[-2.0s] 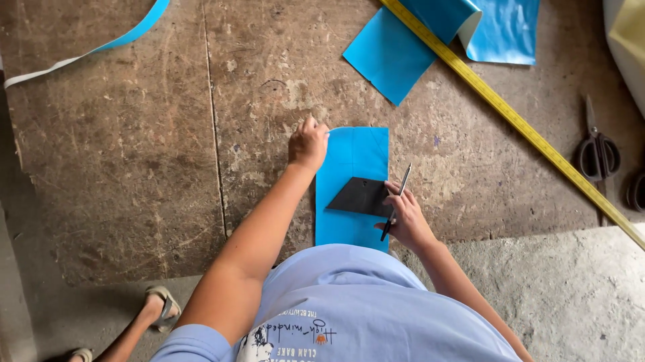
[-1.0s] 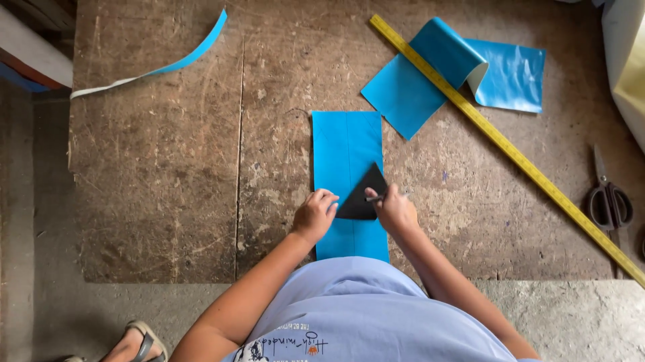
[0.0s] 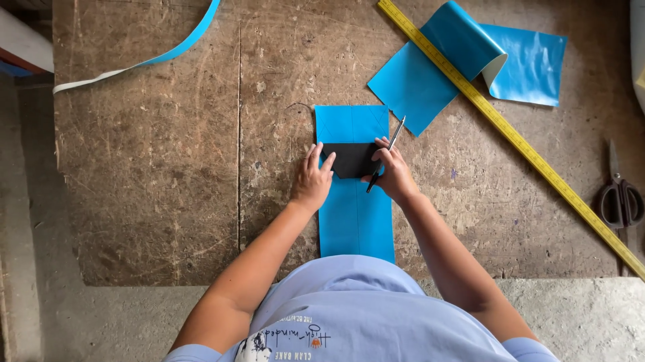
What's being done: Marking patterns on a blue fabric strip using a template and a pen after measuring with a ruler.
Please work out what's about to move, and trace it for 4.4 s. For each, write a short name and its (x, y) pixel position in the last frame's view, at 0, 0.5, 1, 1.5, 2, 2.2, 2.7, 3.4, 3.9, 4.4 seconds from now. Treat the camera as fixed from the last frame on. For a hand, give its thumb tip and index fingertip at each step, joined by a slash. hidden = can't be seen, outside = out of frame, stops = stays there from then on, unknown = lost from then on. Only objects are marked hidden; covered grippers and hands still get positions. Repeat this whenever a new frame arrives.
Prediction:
black trapezoid template: (353, 159) (352, 157) (353, 157) (353, 157) (352, 157) (352, 157) (356, 156) (359, 150) stops
black and silver pen: (386, 155) (386, 152) (386, 152) (392, 163) (391, 163) (391, 162) (392, 160) (353, 170) (341, 161) (362, 180)
left hand: (331, 171)/(333, 154) (333, 166)/(330, 147) (333, 166)/(330, 147) (333, 167)/(329, 149) (331, 160)/(328, 150) (334, 167)/(328, 151) (339, 168)/(345, 159) (337, 149)/(356, 145) (339, 148)/(355, 144) (350, 144)/(348, 142)
right hand: (360, 180)/(376, 159) (360, 178)/(376, 158) (359, 178)/(376, 158) (363, 178)/(382, 166) (362, 177)/(382, 166) (362, 177)/(381, 166) (364, 176)/(383, 165) (343, 161)/(333, 157) (329, 153)/(324, 153) (354, 173)/(345, 173)

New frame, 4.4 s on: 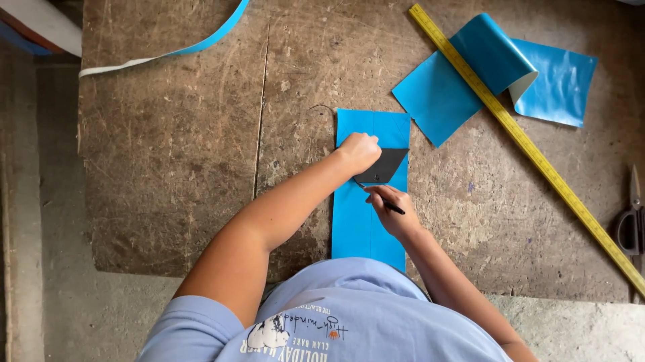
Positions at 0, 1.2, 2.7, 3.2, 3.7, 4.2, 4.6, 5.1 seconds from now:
black trapezoid template: (377, 165) (376, 164) (372, 182) (370, 174) stops
black and silver pen: (381, 198) (409, 198) (410, 193) (412, 190) stops
left hand: (369, 158)/(367, 156) (370, 156)/(368, 159) (340, 193)/(351, 179) (333, 189)/(342, 184) stops
right hand: (374, 191)/(364, 189) (404, 187)/(395, 184) (392, 201)/(400, 194) (394, 191)/(400, 190) stops

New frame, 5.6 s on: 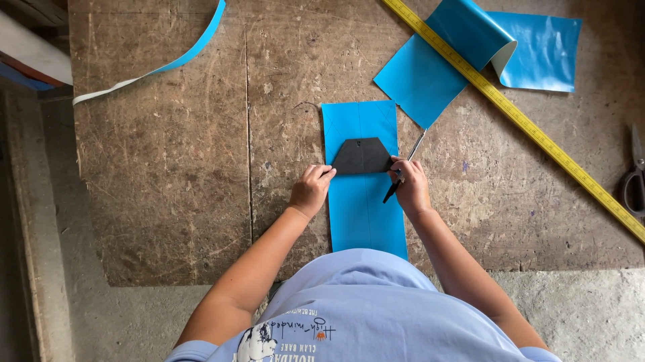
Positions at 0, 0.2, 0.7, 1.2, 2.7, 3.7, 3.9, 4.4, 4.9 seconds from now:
black and silver pen: (404, 168) (404, 168) (403, 166) (403, 162) (416, 135) (406, 124) (418, 136) (416, 158) (404, 176)
left hand: (328, 176)/(335, 172) (328, 176)/(335, 172) (328, 175)/(335, 171) (358, 170)/(364, 159) (366, 175)/(370, 161) (370, 175)/(380, 161) (362, 165)/(374, 154) (328, 167)/(338, 159) (345, 153)/(358, 154)
right hand: (387, 170)/(392, 169) (387, 170)/(393, 169) (387, 169)/(393, 168) (388, 166)/(392, 165) (402, 122)/(397, 123) (389, 119)/(390, 125) (400, 133)/(399, 128) (397, 158)/(402, 148) (388, 171)/(383, 169)

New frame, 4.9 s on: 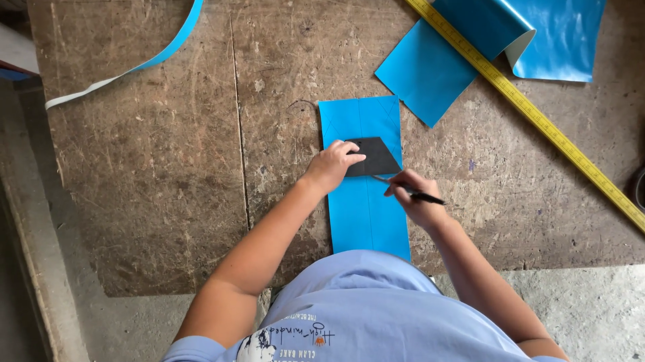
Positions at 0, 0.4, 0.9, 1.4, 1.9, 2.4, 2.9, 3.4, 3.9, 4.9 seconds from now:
black trapezoid template: (366, 158) (367, 157) (367, 158) (362, 158) (362, 159) (363, 159) (366, 157) (368, 167) (373, 232) (366, 199)
black and silver pen: (409, 190) (378, 189) (409, 186) (426, 157) (411, 150) (417, 156) (344, 152) (437, 138) (423, 239) (401, 205)
left hand: (345, 161)/(359, 162) (348, 161)/(365, 159) (365, 158)/(366, 160) (368, 167)/(371, 156) (367, 177)/(383, 158) (372, 177)/(383, 159) (371, 179)/(376, 177) (366, 182)/(368, 147) (350, 248)/(356, 236) (337, 198)/(335, 189)
right hand: (392, 185)/(387, 182) (365, 188)/(363, 187) (396, 184)/(393, 183) (411, 152)/(407, 151) (400, 148)/(396, 149) (395, 156)/(396, 151) (332, 163)/(333, 162) (423, 131)/(417, 122) (394, 248)/(410, 233) (374, 219)/(390, 200)

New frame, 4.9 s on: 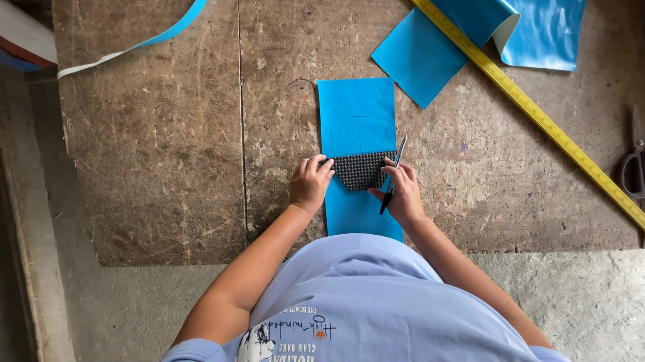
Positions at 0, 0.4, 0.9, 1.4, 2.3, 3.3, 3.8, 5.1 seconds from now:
black and silver pen: (394, 175) (394, 172) (399, 163) stops
left hand: (333, 170)/(331, 161) (332, 169)/(331, 160) (331, 168)/(332, 161) (332, 168)/(332, 161) (333, 168)/(332, 161) (332, 166)/(332, 161) (332, 165)/(332, 162) (351, 172)/(359, 170)

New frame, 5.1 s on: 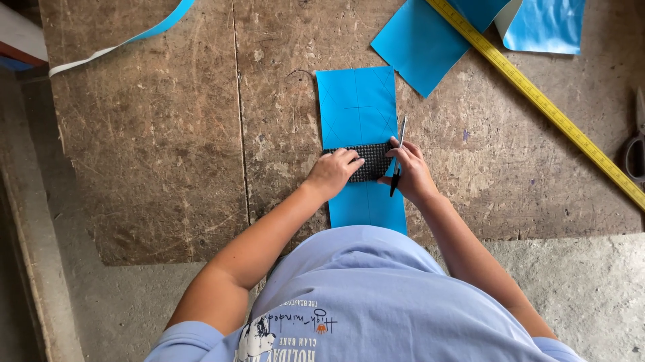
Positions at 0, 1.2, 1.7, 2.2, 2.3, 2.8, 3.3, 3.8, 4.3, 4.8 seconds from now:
black trapezoid template: (365, 162) (362, 159) (366, 157) (363, 161) (361, 161) (361, 161) (361, 160) (362, 161) (367, 206) (361, 195)
black and silver pen: (398, 157) (363, 193) (344, 176) (374, 199) (373, 198) (390, 197) (423, 165) (405, 203) (436, 207) (409, 202)
left hand: (351, 165)/(359, 163) (347, 162)/(364, 150) (347, 159)/(364, 150) (346, 163)/(364, 153) (346, 162)/(363, 153) (345, 163)/(362, 152) (345, 162)/(362, 152) (349, 161)/(362, 150) (352, 223)/(364, 198) (329, 211)/(331, 205)
right hand: (377, 182)/(389, 154) (352, 190)/(344, 182) (335, 172)/(329, 165) (366, 199)/(360, 195) (366, 197)/(360, 194) (384, 196)/(378, 191) (417, 161)/(408, 157) (403, 195)/(394, 191) (411, 216)/(417, 203) (388, 213)/(395, 205)

